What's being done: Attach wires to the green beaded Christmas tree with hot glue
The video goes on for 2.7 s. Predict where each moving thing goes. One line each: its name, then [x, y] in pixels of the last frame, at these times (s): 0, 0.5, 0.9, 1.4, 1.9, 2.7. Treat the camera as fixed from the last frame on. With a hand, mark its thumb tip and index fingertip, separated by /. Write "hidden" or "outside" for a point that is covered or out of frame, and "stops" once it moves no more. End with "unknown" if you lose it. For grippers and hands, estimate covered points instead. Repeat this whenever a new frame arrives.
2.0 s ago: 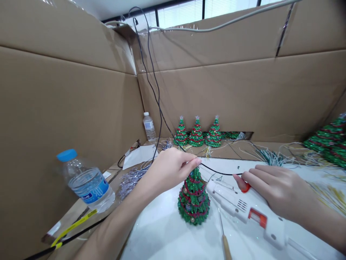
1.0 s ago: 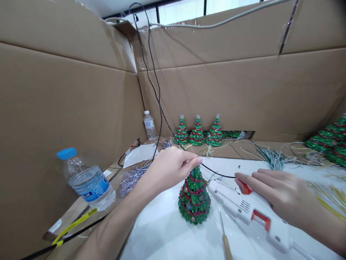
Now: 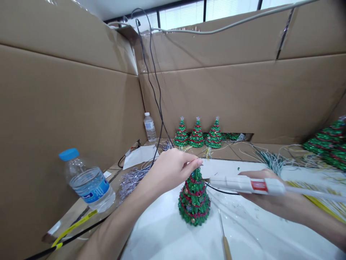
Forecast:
white hot glue gun: [249, 186] [249, 193] [249, 196] [244, 184] [250, 187] [245, 206]
right hand: [239, 188]/[245, 196] [246, 193]/[235, 189] [248, 193]/[235, 186] [247, 187]/[250, 196] [248, 190]/[246, 194] [274, 210]/[245, 188]

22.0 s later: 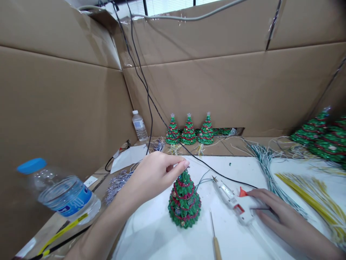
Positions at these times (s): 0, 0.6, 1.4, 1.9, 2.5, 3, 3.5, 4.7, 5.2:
green beaded Christmas tree: [184, 200] [184, 199] [173, 180] [189, 174] [185, 196] [184, 212] [183, 215] [184, 220] [187, 200]
left hand: [187, 163]/[174, 178] [183, 162]/[180, 173] [172, 144]/[171, 153] [188, 167]/[192, 167] outside outside outside [197, 177]/[175, 186] [178, 170]/[179, 168]
right hand: [256, 211]/[246, 196] [258, 211]/[247, 197] [259, 211]/[247, 196] [258, 211]/[246, 196] [260, 212]/[247, 197] [262, 212]/[249, 198] stops

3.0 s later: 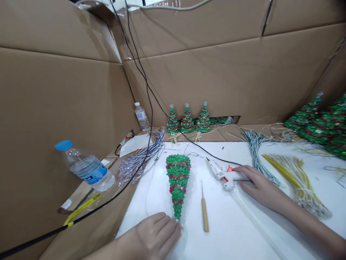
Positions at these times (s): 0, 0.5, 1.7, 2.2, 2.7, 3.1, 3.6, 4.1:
left hand: [175, 236]/[179, 234] [179, 239]/[186, 229] [188, 155]/[170, 161] [175, 151]/[176, 150] unknown
right hand: [241, 181]/[232, 172] [242, 182]/[233, 172] [243, 182]/[233, 172] [242, 181]/[233, 172] [243, 180]/[235, 170] [293, 191]/[287, 177] [321, 215]/[322, 210] [314, 211]/[316, 213]

